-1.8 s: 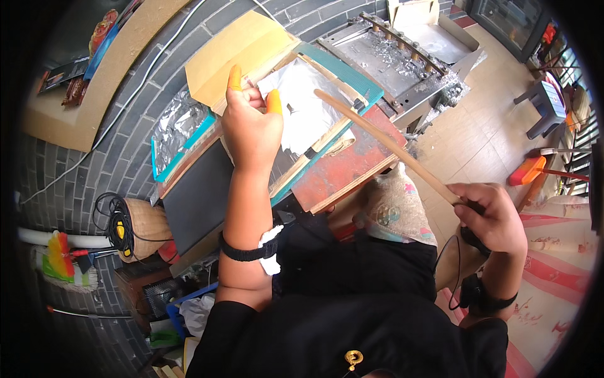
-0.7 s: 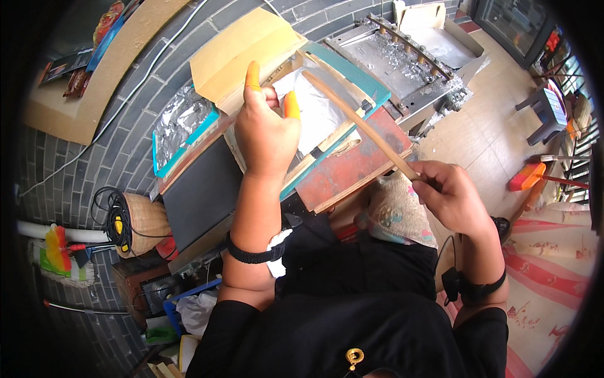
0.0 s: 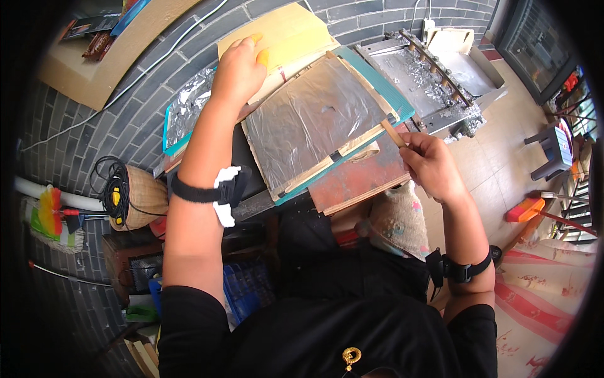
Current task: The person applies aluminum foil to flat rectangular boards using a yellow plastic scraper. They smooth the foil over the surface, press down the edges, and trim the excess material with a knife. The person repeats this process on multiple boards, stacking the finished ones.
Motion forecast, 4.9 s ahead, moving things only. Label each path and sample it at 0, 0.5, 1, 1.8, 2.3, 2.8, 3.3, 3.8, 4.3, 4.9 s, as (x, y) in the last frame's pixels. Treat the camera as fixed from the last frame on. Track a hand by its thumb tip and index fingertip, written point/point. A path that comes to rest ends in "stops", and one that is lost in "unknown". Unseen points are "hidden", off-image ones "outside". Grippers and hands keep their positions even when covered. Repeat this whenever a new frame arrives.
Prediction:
long wooden stick: (393, 133) (393, 135) (391, 137) (392, 138) (393, 136) (391, 153) (394, 168) (398, 163) (393, 159) (362, 162)
silver foil sheet: (313, 123) (313, 123) (313, 123) hidden hidden (297, 112) (271, 122) (259, 130) (236, 140) (225, 151)
yellow paper sheet: (278, 38) (277, 39) (283, 34) (316, 113) (317, 114) (297, 161) (287, 166) (281, 172) (267, 169) (252, 179)
left hand: (261, 52)/(256, 35) (256, 58)/(258, 43) (258, 70)/(263, 48) (304, 159)/(309, 136) (316, 89)/(319, 88) (272, 97)/(273, 94) (241, 110)/(247, 102) (225, 119)/(232, 106) (198, 139)/(205, 124) (181, 157)/(183, 147)
right hand: (403, 153)/(394, 144) (410, 163)/(401, 155) (409, 168)/(400, 160) (411, 168)/(403, 155) (410, 168)/(400, 158) (451, 225)/(441, 208) (452, 222)/(443, 209) (452, 216)/(442, 204) (449, 214)/(440, 203) (423, 207)/(413, 197)

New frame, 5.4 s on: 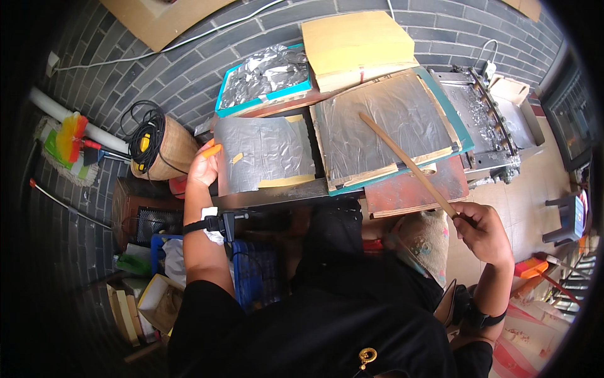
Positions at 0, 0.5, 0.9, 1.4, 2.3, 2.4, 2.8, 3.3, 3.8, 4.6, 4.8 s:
long wooden stick: (413, 167) (339, 182) (299, 191) (291, 188) (281, 182) (279, 179) (256, 170) (327, 158) (390, 150) (424, 213) (437, 212)
left hand: (217, 146)/(222, 136) (225, 148)/(228, 144) (225, 149)/(225, 144) (225, 149)/(225, 143) (218, 171)/(212, 162) (205, 174)/(198, 167) (196, 179)/(192, 173) (210, 170)/(204, 164) (294, 177)/(292, 170) (375, 182)/(371, 159) (376, 184)/(373, 160)
right hand: (455, 223)/(447, 211) (395, 228)/(385, 218) (348, 222)/(342, 214) (339, 217)/(333, 212) (329, 209)/(325, 202) (326, 205)/(322, 197) (298, 189)/(295, 188) (377, 194)/(367, 186) (438, 220)/(431, 199) (454, 285)/(455, 267) (465, 291)/(465, 274)

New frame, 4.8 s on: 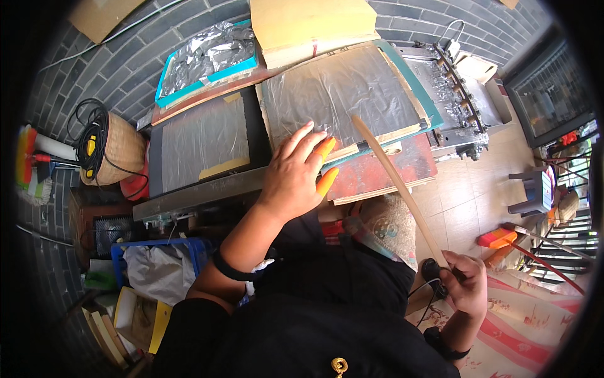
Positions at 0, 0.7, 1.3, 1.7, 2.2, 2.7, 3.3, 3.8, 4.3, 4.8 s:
long wooden stick: (405, 194) (402, 211) (407, 200) (402, 205) (408, 205) (401, 208) (400, 205) (396, 202) (376, 196) (357, 190)
narrow foil strip: hidden hidden hidden (341, 140) (336, 140) (324, 142) (315, 143) (253, 156) (243, 157) (234, 159)
left hand: (335, 168)/(329, 141) (321, 166)/(314, 135) (333, 142)/(329, 118) (333, 135)/(323, 111) (335, 135)/(317, 106) (316, 137)/(302, 109) (311, 139)/(288, 109) (223, 156)/(208, 131) (228, 147)/(210, 128) (210, 163)/(190, 146)
right hand: (443, 274)/(442, 257) (445, 287)/(444, 268) (449, 276)/(448, 258) (446, 279)/(446, 261) (448, 280)/(448, 262) (444, 279)/(445, 261) (447, 275)/(448, 255) (450, 273)/(449, 254) (442, 263)/(437, 240) (434, 255)/(422, 233)

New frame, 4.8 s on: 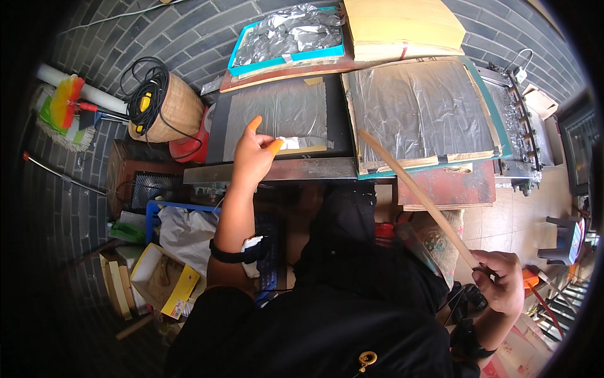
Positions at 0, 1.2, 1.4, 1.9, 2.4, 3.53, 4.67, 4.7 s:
long wooden stick: (425, 199) (372, 171) (376, 174) (377, 173) (378, 172) (386, 187) (429, 138) (425, 140)
left hand: (280, 142)/(259, 121) (309, 160)/(306, 128) (318, 160)/(316, 129) (315, 159)/(314, 147) (319, 160)/(318, 146) (254, 163)/(268, 150) (318, 144)/(329, 114) (318, 134)/(329, 103)
right hand: (476, 278)/(473, 255) (431, 223)/(420, 204) (432, 222)/(419, 207) (432, 223)/(419, 205) (432, 221)/(420, 207) (450, 236)/(438, 215) (466, 210)/(461, 190) (464, 208)/(459, 189)

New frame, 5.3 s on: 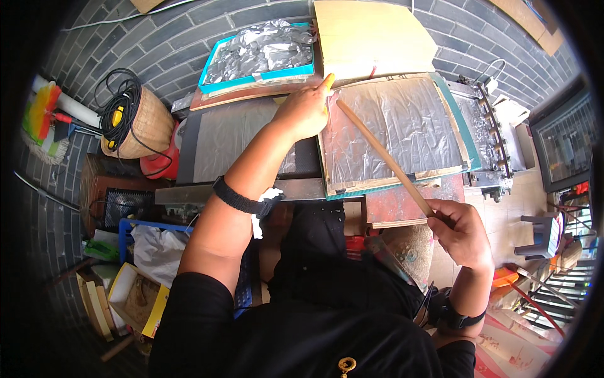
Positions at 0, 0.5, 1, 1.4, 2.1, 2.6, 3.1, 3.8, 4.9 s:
long wooden stick: (389, 160) (385, 152) (386, 148) (380, 149) (388, 149) (384, 149) (377, 152) (327, 140) (346, 140)
small foil scrap: hidden (330, 95) (329, 93) (315, 94) (295, 96) (286, 100) (281, 103) hidden hidden
left hand: (318, 105)/(328, 76) (316, 98)/(320, 70) (317, 100)/(322, 72) (323, 86)/(311, 68) (290, 92)/(279, 78) (276, 95)/(273, 91) (266, 108)/(271, 100) (266, 119)/(267, 109) (266, 115)/(286, 96)
right hand: (429, 222)/(423, 207) (427, 213)/(419, 197) (422, 206)/(417, 194) (420, 210)/(415, 195) (427, 213)/(421, 198) (427, 214)/(419, 198) (421, 218)/(413, 201) (364, 176)/(362, 174) (389, 187)/(382, 174)

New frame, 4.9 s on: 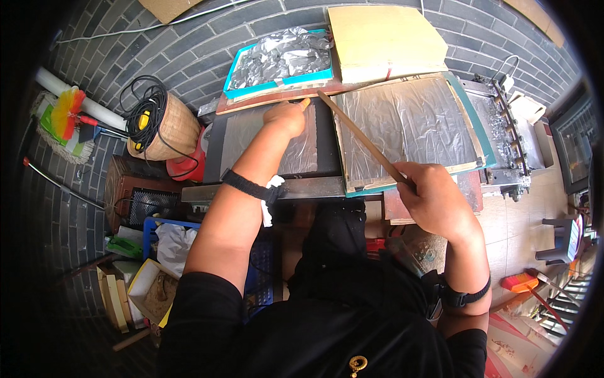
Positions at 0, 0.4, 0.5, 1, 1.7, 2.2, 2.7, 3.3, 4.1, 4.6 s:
long wooden stick: (363, 139) (420, 129) (445, 131) (473, 189) (482, 222) (473, 225) (479, 225) (470, 177) stops
silver foil sheet: (404, 128) (404, 128) (404, 128) (404, 128) (404, 128) (408, 116) (424, 126) (427, 133) (418, 129) (418, 129)
left hand: (289, 118)/(308, 100) (273, 121)/(274, 102) (285, 125)/(284, 105) (407, 147)/(412, 121) (447, 172)/(450, 141) (457, 144)/(455, 105) (431, 110)/(418, 69) (432, 106)/(424, 59) (366, 37)/(375, 18) (362, 39)/(364, 37)
right hand: (405, 184)/(398, 171) (451, 200)/(449, 181) (466, 208)/(465, 189) (479, 264)/(483, 246) (490, 303)/(493, 287) (486, 297)/(488, 281) (489, 300)/(492, 285) (478, 241)/(479, 224) (466, 206)/(463, 192) (470, 213)/(468, 201)

